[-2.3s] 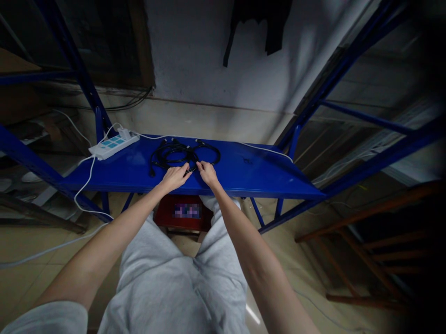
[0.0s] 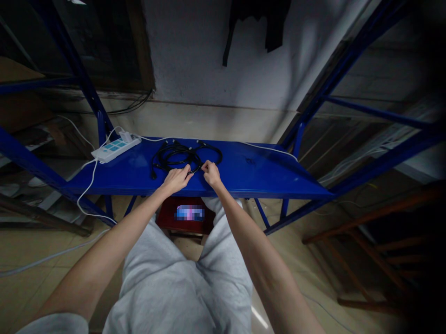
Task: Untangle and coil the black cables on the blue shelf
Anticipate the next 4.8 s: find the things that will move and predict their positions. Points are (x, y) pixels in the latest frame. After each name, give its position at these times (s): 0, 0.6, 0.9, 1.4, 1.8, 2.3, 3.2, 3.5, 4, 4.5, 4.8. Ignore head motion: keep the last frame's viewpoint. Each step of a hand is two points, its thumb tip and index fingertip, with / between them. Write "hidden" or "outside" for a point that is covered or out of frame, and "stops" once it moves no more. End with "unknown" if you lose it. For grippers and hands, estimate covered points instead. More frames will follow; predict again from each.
right hand: (206, 171)/(202, 170) (206, 170)/(203, 168) (202, 169)/(200, 169) (202, 163)/(201, 169) (204, 167)/(202, 169) (205, 170)/(203, 169) (196, 172)/(194, 172) stops

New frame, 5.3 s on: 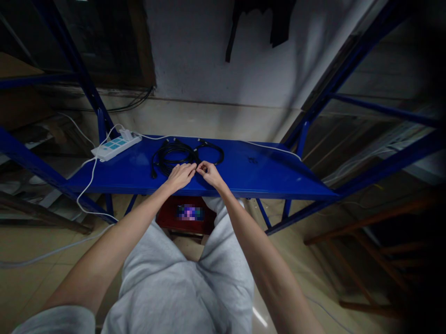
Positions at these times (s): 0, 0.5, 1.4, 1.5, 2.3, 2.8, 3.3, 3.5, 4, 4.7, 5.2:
coiled black cable: (180, 161) (179, 160) (178, 160) (178, 160) (178, 161) (177, 161) (176, 162) (176, 161) (158, 105) (186, 152) (195, 154)
small black twist tie: hidden hidden (196, 169) (196, 169) (211, 162) (248, 154) hidden hidden hidden hidden hidden
left hand: (194, 170)/(195, 170) (194, 171)/(195, 170) (194, 171)/(194, 170) (194, 171)/(194, 170) (194, 172)/(193, 171) (196, 171)/(192, 174) (195, 170)/(191, 172) (196, 170)/(188, 171) (141, 77)/(138, 105) (183, 142)/(179, 138) (205, 170)/(206, 164)
right hand: (196, 169)/(197, 170) (196, 170)/(196, 171) (195, 170)/(197, 171) (196, 169)/(197, 170) (213, 160)/(213, 162) (247, 153)/(247, 153) (270, 169)/(270, 166) (269, 169)/(269, 164) (244, 161)/(241, 153) (204, 155)/(207, 164) (216, 157)/(214, 165)

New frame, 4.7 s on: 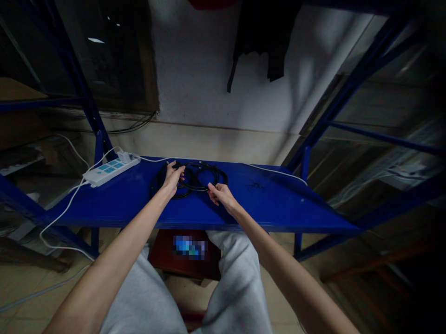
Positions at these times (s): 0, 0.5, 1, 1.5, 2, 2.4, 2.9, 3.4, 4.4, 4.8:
coiled black cable: (187, 178) (196, 180) stops
left hand: (184, 167)/(179, 163) (208, 198)/(208, 192) (205, 192)/(204, 193) (206, 193)/(205, 191) (204, 195)/(202, 194) (206, 194)/(202, 195) (206, 194)/(201, 194) (205, 193)/(202, 195) (201, 196)/(203, 194) (201, 196)/(203, 194)
right hand: (208, 183)/(210, 193) (219, 184)/(217, 193) (210, 184)/(211, 194) (215, 193)/(210, 193) (206, 188)/(211, 199) (211, 187)/(211, 197) (211, 188)/(211, 196) stops

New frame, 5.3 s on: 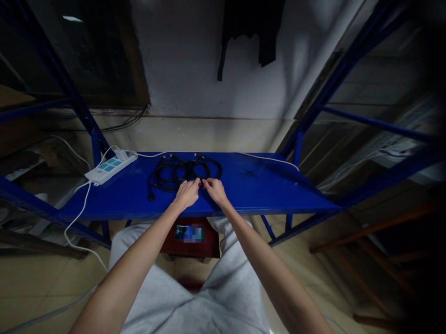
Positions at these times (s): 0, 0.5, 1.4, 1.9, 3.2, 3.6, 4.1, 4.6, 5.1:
right hand: (203, 179)/(204, 188) (203, 179)/(204, 189) (203, 179)/(204, 187) (202, 179)/(205, 187) (203, 179)/(206, 185) (203, 180)/(206, 185) (207, 182)/(207, 184) (206, 183)/(206, 184) (181, 247)/(178, 244)

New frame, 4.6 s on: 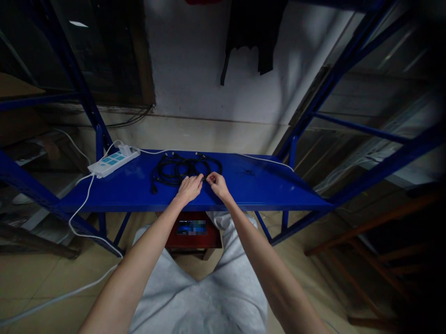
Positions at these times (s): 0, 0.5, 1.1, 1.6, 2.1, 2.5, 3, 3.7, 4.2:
right hand: (207, 179)/(208, 180) (182, 239)/(179, 237) (195, 245)/(191, 233) (203, 234)/(201, 229) (197, 233)/(194, 214) (195, 234)/(194, 214) (200, 235)/(196, 214) (199, 235)/(198, 213) (206, 171)/(201, 172)

